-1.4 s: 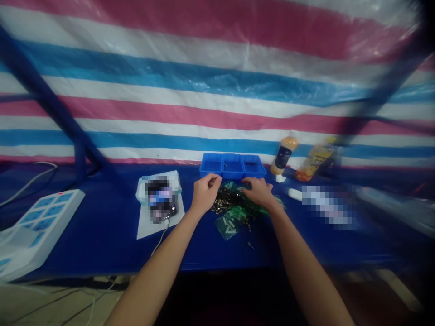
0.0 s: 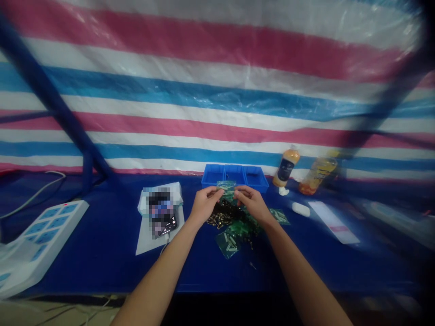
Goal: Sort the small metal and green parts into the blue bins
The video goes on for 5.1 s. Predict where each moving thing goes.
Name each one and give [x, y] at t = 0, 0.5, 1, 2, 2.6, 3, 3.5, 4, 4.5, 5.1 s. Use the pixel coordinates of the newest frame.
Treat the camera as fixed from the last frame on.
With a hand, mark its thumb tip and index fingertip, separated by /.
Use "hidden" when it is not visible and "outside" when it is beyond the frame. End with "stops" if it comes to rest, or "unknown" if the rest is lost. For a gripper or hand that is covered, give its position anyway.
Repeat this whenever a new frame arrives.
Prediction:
small green plastic parts bag: [226, 189] [214, 181] [214, 181] [214, 181] hidden hidden hidden hidden hidden hidden
small green plastic parts bag: hidden [232, 200] [232, 199] [231, 193] [214, 178] stops
small green plastic parts bag: hidden hidden hidden hidden [249, 208] [249, 208] [254, 208] [250, 197] [231, 195] [233, 197]
left hand: [223, 190]/[222, 192] [209, 178]/[208, 178] [222, 191]/[223, 191] [233, 201]/[233, 194] unknown
right hand: [235, 194]/[234, 193] [245, 202]/[248, 198] [235, 199]/[239, 200] [232, 197]/[233, 199] [234, 167]/[233, 174] [247, 193]/[248, 194] [250, 207]/[248, 200] [248, 196]/[250, 191] [238, 197]/[238, 193] [238, 197]/[238, 195]

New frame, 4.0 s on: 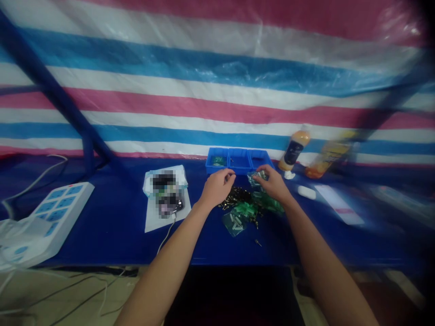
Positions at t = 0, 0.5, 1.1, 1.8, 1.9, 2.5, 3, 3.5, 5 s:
small green plastic parts bag: [256, 178] [238, 176] [240, 178] [218, 161] [218, 161] [218, 161] [218, 161] [218, 161] hidden
small green plastic parts bag: hidden hidden hidden [260, 197] [260, 197] [263, 186] [243, 176] [239, 175] [218, 161]
left hand: [235, 177]/[237, 176] [239, 179]/[239, 181] [242, 185]/[239, 186] [207, 156]/[201, 155] [213, 161]/[208, 161] [242, 181]/[241, 179] [246, 181]/[244, 182] [241, 178]/[239, 183] [235, 176]/[236, 179]
right hand: [253, 178]/[256, 174] [245, 178]/[243, 175] [244, 178]/[244, 177] [254, 176]/[253, 176] [257, 183]/[256, 181] [262, 188]/[261, 182] [249, 177]/[247, 171] [246, 176]/[244, 174] [253, 194]/[251, 187]

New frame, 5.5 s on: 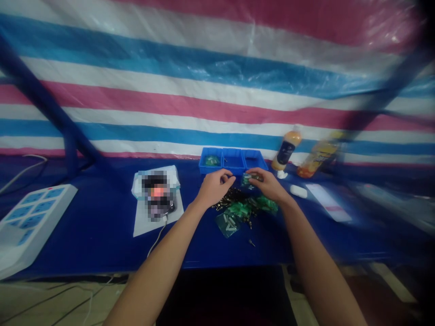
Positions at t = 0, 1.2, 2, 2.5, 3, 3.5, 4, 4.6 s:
small green plastic parts bag: [247, 181] [222, 164] [212, 161] [212, 161] hidden hidden hidden hidden
small green plastic parts bag: hidden hidden [265, 201] [264, 199] [262, 179] [238, 185] [238, 176] [215, 161]
left hand: [235, 178]/[234, 178] [221, 163]/[219, 165] [224, 172]/[223, 168] [220, 170]/[214, 168] [220, 162]/[217, 149] [240, 182]/[236, 189] [241, 181]/[238, 178] [215, 159]/[210, 159]
right hand: [248, 181]/[246, 175] [247, 172]/[246, 175] [260, 201]/[256, 194] [258, 196]/[258, 195] [264, 172]/[261, 169] [245, 177]/[243, 172] [243, 180]/[242, 183] [248, 173]/[247, 178]

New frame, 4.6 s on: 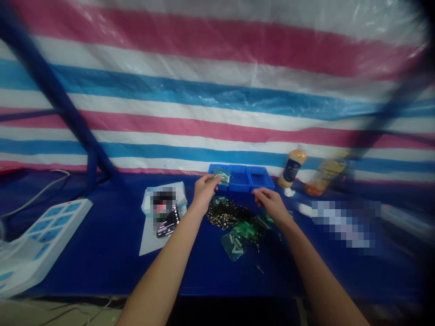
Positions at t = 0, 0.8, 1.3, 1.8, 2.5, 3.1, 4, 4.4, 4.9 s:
small green plastic parts bag: [266, 220] [266, 220] [266, 220] [270, 213] [269, 210] [266, 203] [264, 200] [252, 194] [233, 181]
left hand: [221, 176]/[217, 175] [216, 183]/[218, 182] [219, 181]/[215, 177] [229, 184]/[220, 181] [240, 197]/[242, 193] [242, 201]/[243, 197] [214, 182]/[214, 180] [244, 199]/[241, 193] [233, 183]/[229, 190]
right hand: [254, 190]/[253, 195] [260, 189]/[258, 191] [260, 188]/[259, 190] [269, 214]/[268, 206] [263, 215]/[263, 205] [263, 205]/[261, 199] [264, 203]/[265, 192] [256, 196]/[255, 190] [252, 193]/[252, 188]

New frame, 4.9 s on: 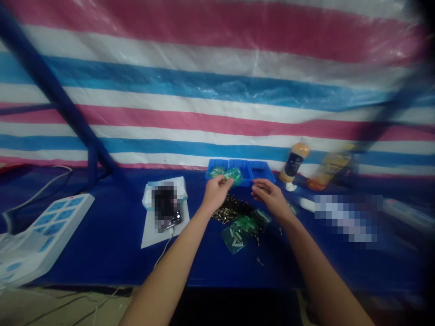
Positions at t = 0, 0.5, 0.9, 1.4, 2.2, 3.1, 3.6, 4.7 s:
small green plastic parts bag: [233, 176] [217, 172] [217, 172] [217, 172] [217, 172] hidden hidden hidden
small green plastic parts bag: [291, 209] [285, 207] [273, 198] [241, 192] [242, 192] [217, 176] [217, 176] hidden
left hand: [233, 178]/[229, 185] [216, 170]/[213, 173] [245, 195]/[245, 189] [240, 190]/[239, 191] [247, 198]/[244, 192] [172, 214]/[168, 211] [203, 220]/[207, 217] [247, 198]/[249, 199]
right hand: [253, 188]/[253, 183] [285, 209]/[284, 201] [276, 197]/[271, 193] [243, 196]/[241, 189] [250, 192]/[248, 187] [288, 198]/[287, 197] [269, 202]/[267, 202] [268, 200]/[269, 201]

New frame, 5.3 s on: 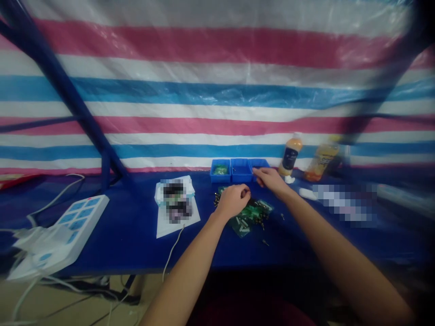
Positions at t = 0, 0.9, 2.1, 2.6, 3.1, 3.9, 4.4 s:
small metal pin: hidden [243, 193] [251, 185] [248, 189] [262, 174] hidden hidden
left hand: [249, 193]/[251, 193] [239, 192]/[239, 191] [252, 189]/[251, 191] [248, 191]/[247, 194] [248, 192]/[245, 195] [247, 193]/[245, 195] [247, 191]/[246, 191]
right hand: [252, 168]/[257, 178] [248, 196]/[245, 193] [250, 182]/[253, 188] [250, 188]/[249, 190] [260, 172]/[266, 182] [267, 170]/[267, 177] [250, 189]/[247, 190]

